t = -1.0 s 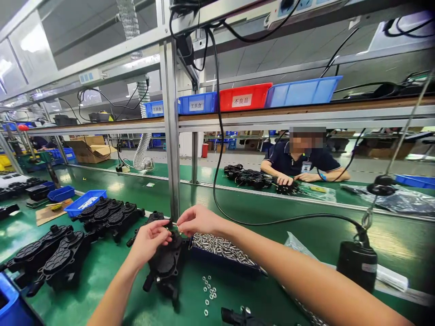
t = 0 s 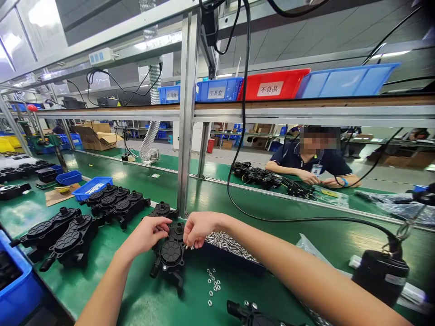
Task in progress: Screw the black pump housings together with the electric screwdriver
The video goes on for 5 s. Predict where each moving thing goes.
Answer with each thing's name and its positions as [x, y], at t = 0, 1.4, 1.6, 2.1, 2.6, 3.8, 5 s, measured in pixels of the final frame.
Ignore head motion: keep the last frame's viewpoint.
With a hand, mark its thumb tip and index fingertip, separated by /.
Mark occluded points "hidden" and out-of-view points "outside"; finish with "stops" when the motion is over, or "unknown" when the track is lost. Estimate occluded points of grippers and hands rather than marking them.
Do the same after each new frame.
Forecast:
few silver screws: [187, 245] [183, 241] [181, 243] hidden hidden hidden [182, 262]
left hand: [168, 234]/[172, 225] [164, 235]/[166, 235] [161, 244]/[162, 242] [161, 247]/[160, 245] [158, 257]/[157, 254] [180, 234]/[177, 236] [180, 235]/[178, 239]
right hand: [189, 247]/[186, 245] [187, 245]/[183, 242] [184, 248]/[182, 246] [186, 245]/[181, 247] [190, 244]/[182, 242] [186, 264]/[175, 268] [185, 271]/[184, 266]

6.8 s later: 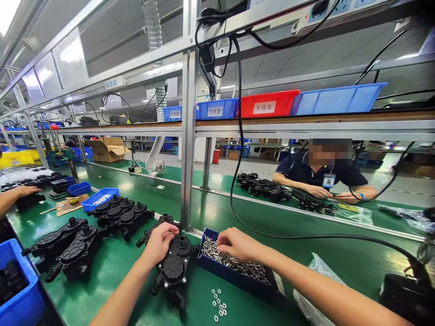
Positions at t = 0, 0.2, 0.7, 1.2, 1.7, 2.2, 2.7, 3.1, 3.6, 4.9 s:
black pump housing: [78, 252] [78, 252] [78, 252] [78, 252] [78, 252] [78, 252] [85, 269] outside stops
black pump housing: [57, 241] [57, 241] [57, 241] [57, 241] [57, 241] [57, 241] [57, 241] [57, 241] hidden [98, 298]
left hand: [174, 234]/[178, 233] [175, 235]/[181, 233] [177, 238]/[181, 231] [151, 220]/[152, 216] [154, 223]/[152, 220] [143, 222]/[143, 216] [96, 255]/[94, 244] [119, 265]/[121, 250] unknown
right hand: [217, 249]/[217, 252] [201, 242]/[199, 246] [189, 247]/[194, 248] [207, 256]/[207, 254] [188, 230]/[186, 230] [206, 244]/[185, 235] [226, 263]/[222, 261] [228, 265]/[221, 262] [231, 264]/[219, 263] outside

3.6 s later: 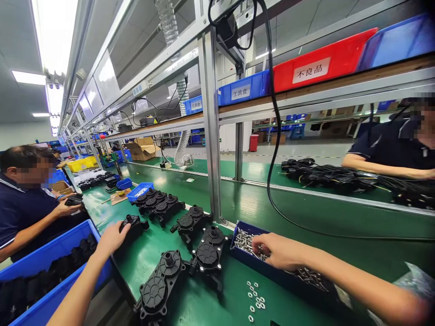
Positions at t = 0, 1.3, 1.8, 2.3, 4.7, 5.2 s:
right hand: [271, 259]/[257, 255] [227, 325]/outside [212, 311]/[208, 309] [186, 266]/[187, 265] [172, 309]/[182, 316] outside

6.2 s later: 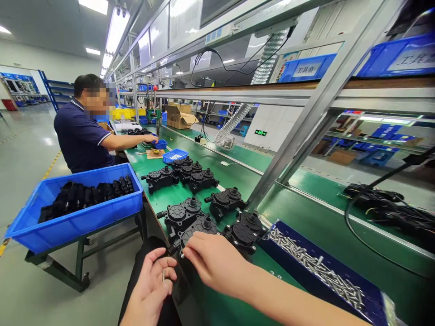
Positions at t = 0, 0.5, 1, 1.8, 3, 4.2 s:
left hand: [172, 273]/[166, 252] [161, 240]/[150, 225] [172, 216]/[170, 206] [197, 235]/[202, 214] [218, 224]/[215, 223] [194, 219]/[195, 221]
right hand: [187, 252]/[192, 262] [181, 248]/[189, 253] unknown

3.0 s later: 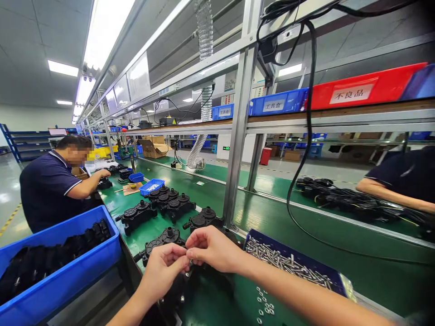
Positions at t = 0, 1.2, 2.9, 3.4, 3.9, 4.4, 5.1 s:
left hand: [191, 254]/[191, 254] [173, 255]/[176, 257] unknown
right hand: [188, 255]/[188, 251] [194, 245]/[192, 252] [227, 237]/[207, 226] unknown

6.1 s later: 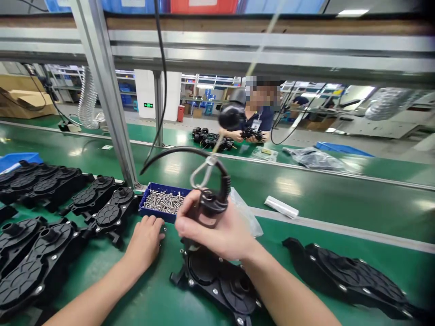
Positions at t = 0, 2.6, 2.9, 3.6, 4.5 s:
black electric screwdriver: [203, 220] hidden [219, 210] [203, 217] [203, 223]
left hand: [158, 232]/[163, 230] [205, 274]/[186, 245] [202, 262]/[189, 240] [201, 263]/[189, 241] [202, 265]/[189, 244]

